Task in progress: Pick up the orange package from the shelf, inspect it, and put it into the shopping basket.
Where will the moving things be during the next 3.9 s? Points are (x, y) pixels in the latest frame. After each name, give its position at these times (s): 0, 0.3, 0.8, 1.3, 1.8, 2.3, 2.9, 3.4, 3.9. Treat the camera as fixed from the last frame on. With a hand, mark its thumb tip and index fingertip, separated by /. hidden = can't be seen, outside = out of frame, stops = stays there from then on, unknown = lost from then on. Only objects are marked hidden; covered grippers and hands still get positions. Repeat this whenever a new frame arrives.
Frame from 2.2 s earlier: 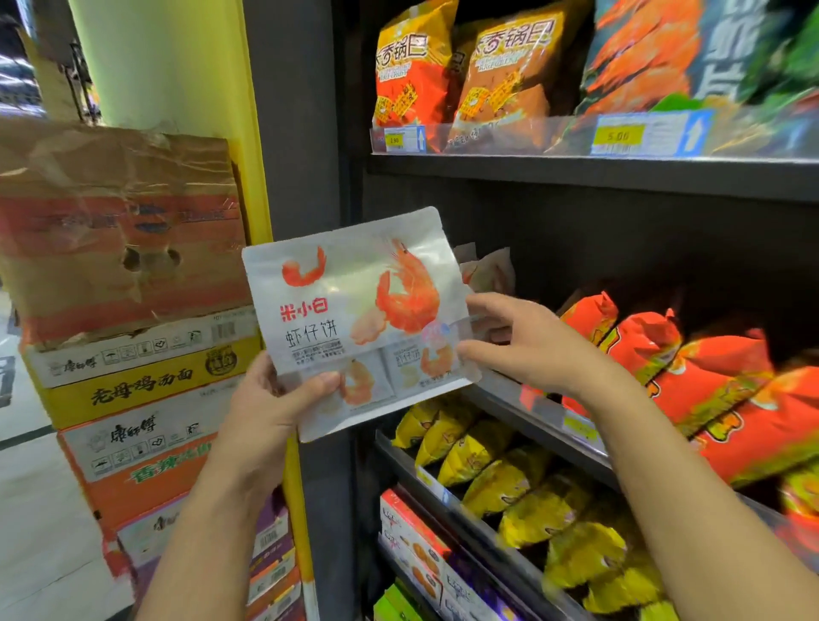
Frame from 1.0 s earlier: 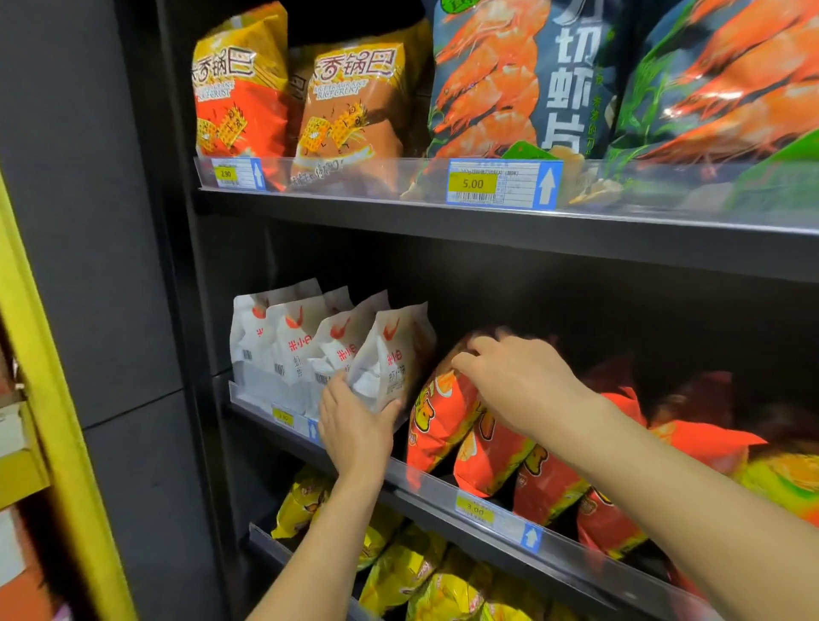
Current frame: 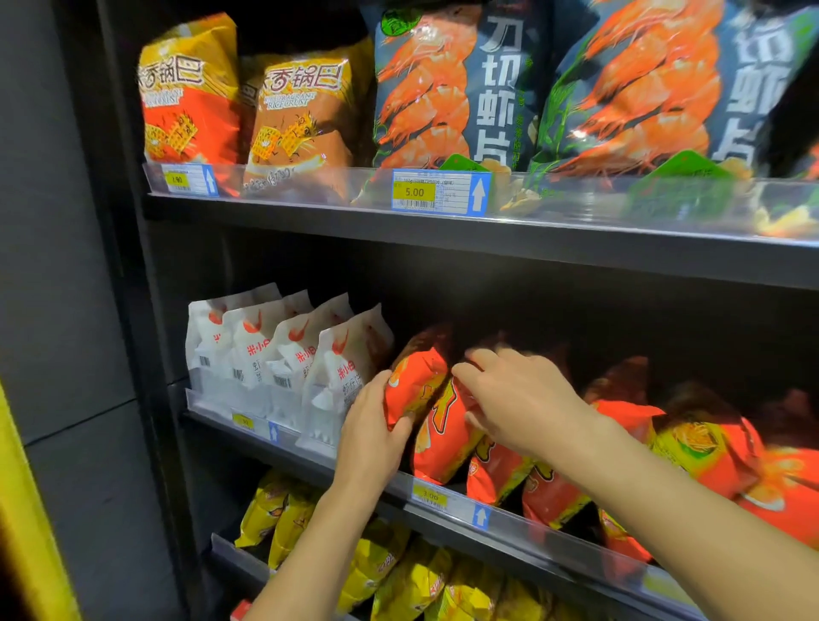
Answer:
orange potato stick bag: (416, 379) (419, 359) (317, 403) (113, 610) outside outside outside outside outside
left hand: (412, 409)/(389, 367) (406, 398)/(391, 349) (309, 416)/(301, 377) (107, 578)/(138, 531) outside outside outside outside outside
right hand: (459, 407)/(451, 359) (458, 402)/(457, 361) (384, 373)/(404, 342) (190, 504)/(195, 479) (170, 568)/(153, 566) (147, 574)/outside outside outside outside

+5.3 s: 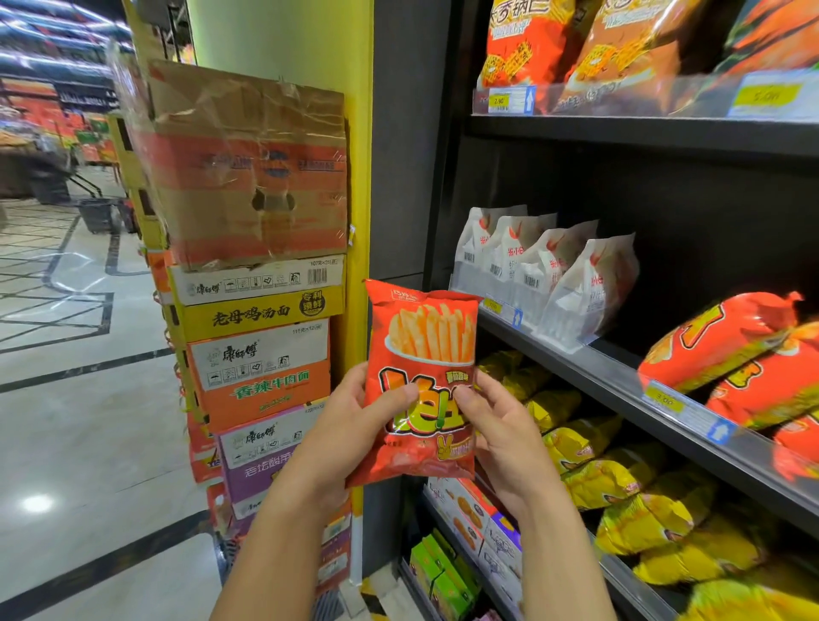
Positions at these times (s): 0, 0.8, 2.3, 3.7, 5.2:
orange potato stick bag: (420, 382) (439, 393) (608, 274) (623, 292) (620, 294)
orange potato stick bag: (717, 342) (717, 342) (708, 336) (719, 323) (638, 413)
left hand: (420, 389)/(406, 365) (420, 394)/(424, 374) (639, 276)/(611, 252) (702, 310)/(657, 273) (548, 333)/(596, 372)
right hand: (446, 387)/(450, 372) (456, 392)/(469, 376) (718, 336)/(710, 277) (784, 350)/(748, 291) (680, 381)/(622, 381)

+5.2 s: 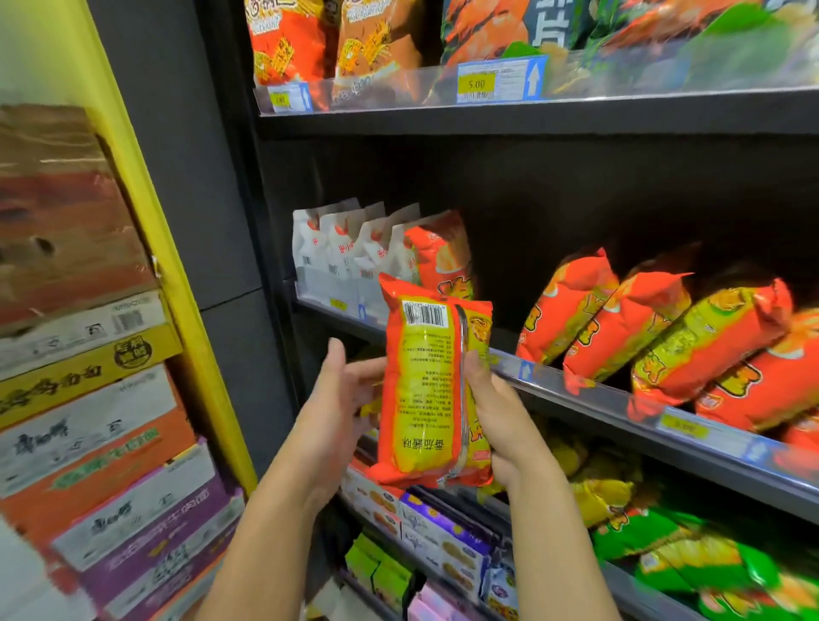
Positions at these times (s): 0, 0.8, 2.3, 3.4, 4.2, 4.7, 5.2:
orange potato stick bag: (435, 387) (554, 473) (602, 504) (604, 461) (603, 464) (561, 443) (460, 319)
left hand: (339, 337)/(402, 357) (447, 401)/(469, 416) (476, 430)/(480, 436) (522, 436)/(488, 398) (497, 477)/(481, 414) (465, 421)/(456, 403) (445, 357)/(433, 332)
right hand: (462, 348)/(433, 356) (565, 384)/(494, 403) (539, 440)/(505, 449) (519, 429)/(512, 391) (534, 475)/(524, 418) (511, 426)/(498, 407) (472, 344)/(471, 340)

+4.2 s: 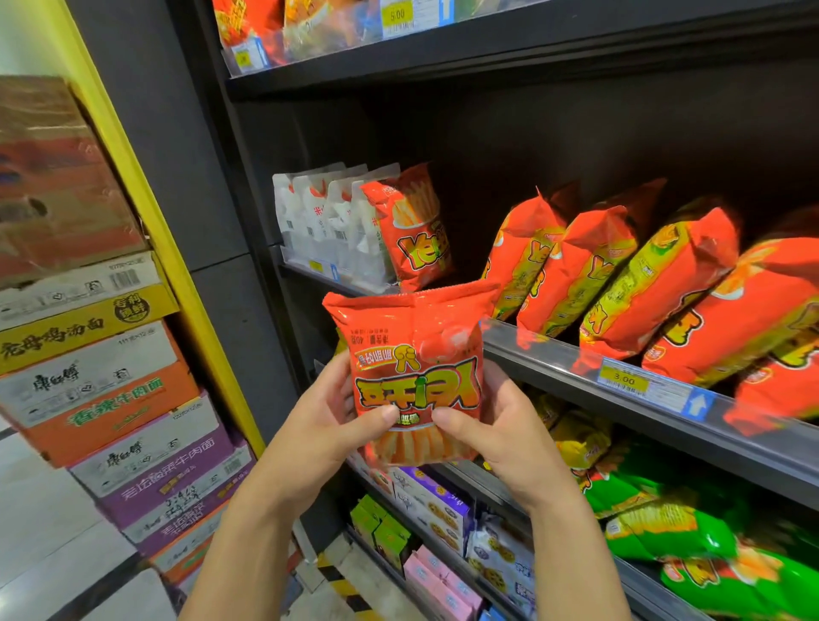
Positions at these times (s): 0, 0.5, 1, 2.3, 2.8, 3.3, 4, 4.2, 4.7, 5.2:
orange potato stick bag: (413, 375) (377, 357) (293, 247) (386, 191) (388, 185) (337, 238) stops
orange potato stick bag: (525, 256) (525, 256) (525, 256) (508, 267) (506, 255) (504, 246) (409, 266) (390, 287) (382, 309) (357, 323)
left hand: (396, 413)/(392, 355) (368, 359)/(377, 347) (358, 298)/(363, 279) (462, 253)/(418, 240) (457, 240)/(399, 230) (516, 276)/(471, 216) (391, 267)/(391, 252) (362, 280)/(376, 267) (281, 274)/(344, 290) (304, 269)/(353, 288)
right hand: (432, 413)/(446, 364) (405, 362)/(422, 353) (382, 285)/(398, 286) (567, 265)/(521, 228) (576, 251)/(525, 206) (533, 227)/(503, 191) (434, 246)/(470, 229) (392, 261)/(415, 260) (379, 282)/(382, 292) (348, 296)/(352, 290)

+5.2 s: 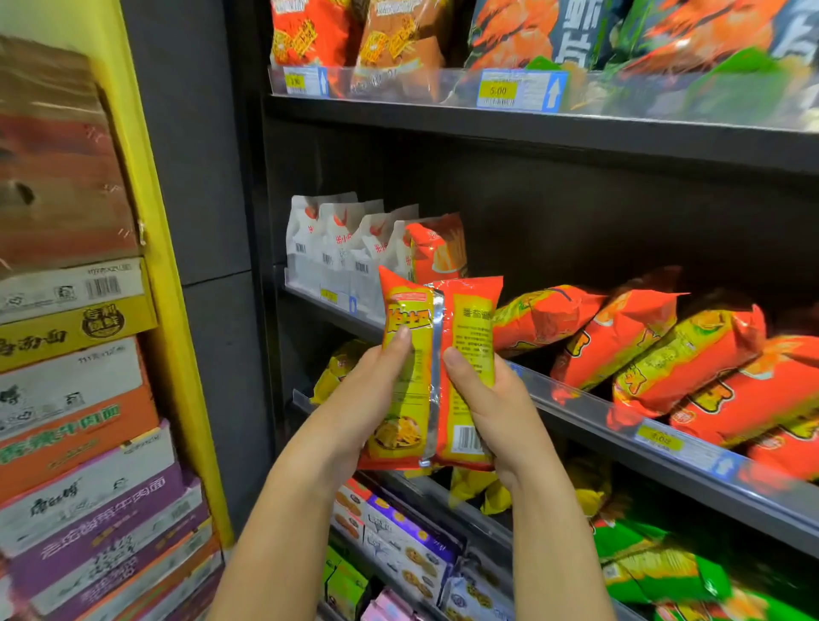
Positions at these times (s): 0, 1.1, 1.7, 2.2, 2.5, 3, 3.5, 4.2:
orange potato stick bag: (433, 371) (435, 375) (436, 406) (440, 400) (435, 382) (383, 390) (413, 386) (418, 349)
left hand: (411, 318)/(431, 336) (424, 388)/(411, 353) (408, 371)/(421, 385) (394, 367)/(378, 344) (421, 372)/(412, 341) (390, 386)/(373, 366) (390, 395)/(394, 370) (435, 367)/(395, 330)
right hand: (447, 348)/(434, 339) (443, 412)/(453, 372) (455, 361)/(437, 395) (451, 375)/(444, 367) (434, 357)/(437, 341) (401, 389)/(432, 349) (421, 398)/(427, 373) (440, 380)/(459, 347)

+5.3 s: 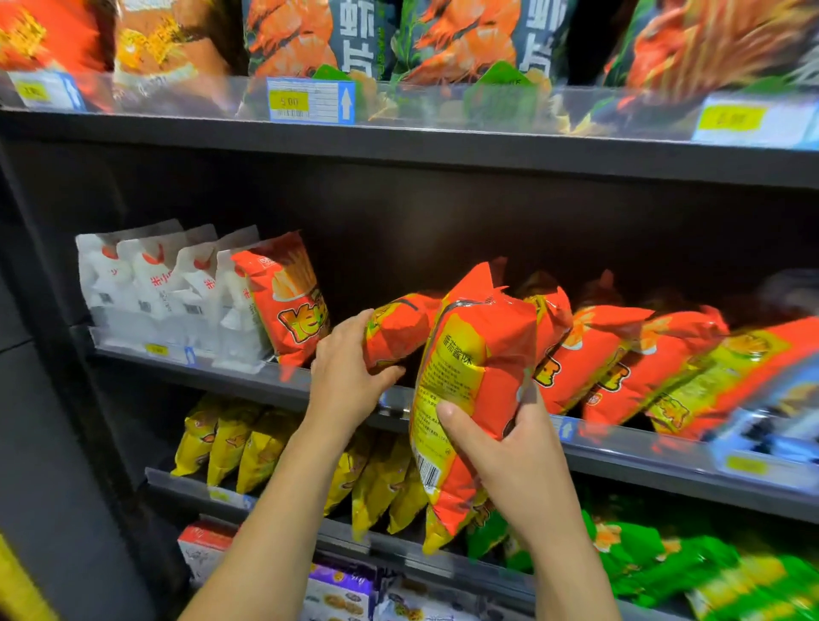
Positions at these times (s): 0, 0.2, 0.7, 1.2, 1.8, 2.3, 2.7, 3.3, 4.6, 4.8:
orange potato stick bag: (401, 329) (391, 318) (317, 305) (310, 301) (317, 287) (323, 303) stops
orange potato stick bag: (471, 397) (470, 392) (378, 292) (361, 309) (380, 316) stops
orange potato stick bag: (548, 323) (548, 323) (548, 323) (548, 323) (473, 306) (474, 321) (491, 303) (547, 319) (418, 550) outside
left hand: (403, 371)/(374, 312) (383, 346)/(369, 302) (325, 302)/(273, 280) (326, 299)/(275, 291) (341, 282)/(314, 258) (491, 355)/(438, 300) (474, 340)/(455, 295) (472, 337)/(434, 301) (217, 547)/(298, 483) (323, 524)/(354, 490)
right hand: (439, 405)/(471, 377) (444, 399)/(471, 372) (351, 302)/(408, 263) (348, 337)/(391, 298) (374, 305)/(411, 243) (506, 334)/(518, 275) (537, 339)/(526, 294) (518, 332)/(518, 290) (438, 477)/(391, 473) (400, 501)/(365, 483)

